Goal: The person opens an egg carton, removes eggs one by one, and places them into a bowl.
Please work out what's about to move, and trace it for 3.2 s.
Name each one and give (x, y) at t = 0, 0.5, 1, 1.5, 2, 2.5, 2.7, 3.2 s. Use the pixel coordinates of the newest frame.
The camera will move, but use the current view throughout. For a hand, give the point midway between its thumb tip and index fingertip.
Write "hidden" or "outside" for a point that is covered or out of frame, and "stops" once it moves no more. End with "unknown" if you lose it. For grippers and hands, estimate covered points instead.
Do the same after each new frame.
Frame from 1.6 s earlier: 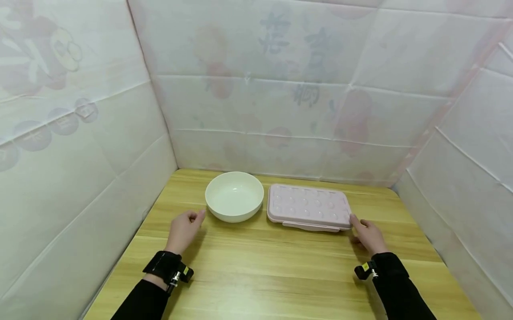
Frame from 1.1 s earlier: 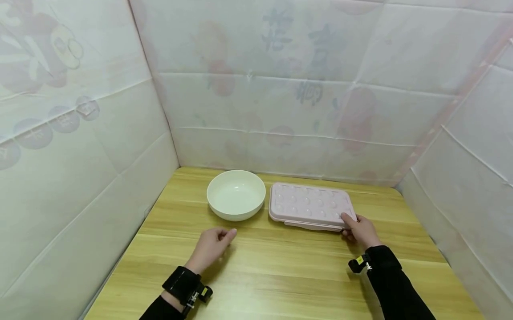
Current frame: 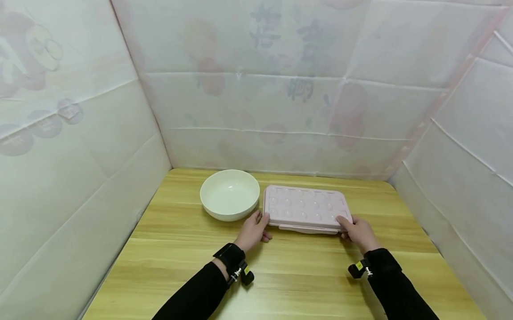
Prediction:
right hand: (338, 221) (318, 219) (299, 225) (299, 218) stops

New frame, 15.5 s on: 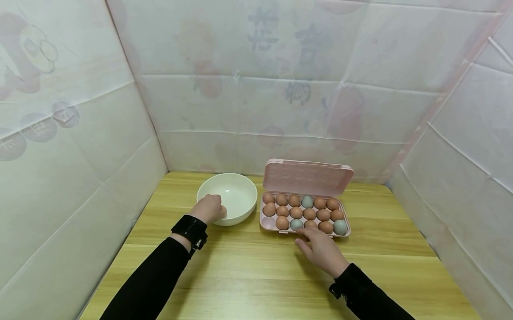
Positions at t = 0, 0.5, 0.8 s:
left hand: (213, 212) (221, 205) (231, 205)

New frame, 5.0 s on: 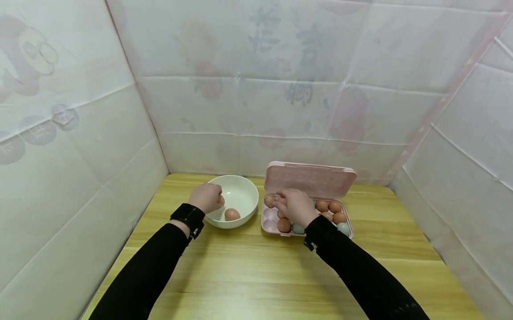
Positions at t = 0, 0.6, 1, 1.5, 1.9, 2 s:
brown egg: (220, 200) (221, 206) (222, 210) (221, 211) hidden hidden
left hand: (211, 202) (212, 207) (212, 209) (212, 209) (232, 200) (236, 203)

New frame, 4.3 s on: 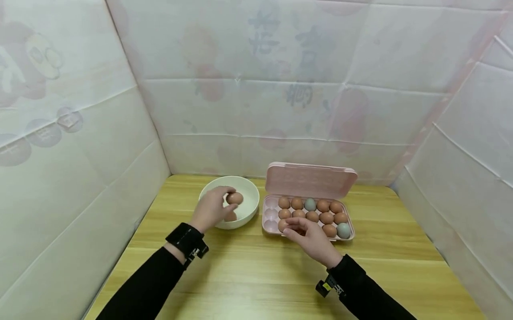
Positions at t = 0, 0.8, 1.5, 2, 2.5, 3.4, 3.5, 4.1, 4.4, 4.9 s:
brown egg: (235, 198) (240, 203) (243, 210) stops
brown egg: (284, 226) (284, 226) (283, 226) (283, 225) (283, 225) (284, 221) (284, 217) (273, 220) (271, 221) (230, 199)
left hand: (232, 200) (235, 204) (233, 210) (234, 211) (235, 212) (246, 224) (250, 223) (272, 227) (270, 226) (227, 201)
right hand: (282, 229) (281, 226) (278, 228) (278, 226) (278, 226) (280, 221) (279, 218) (280, 219) (277, 222) (282, 230)

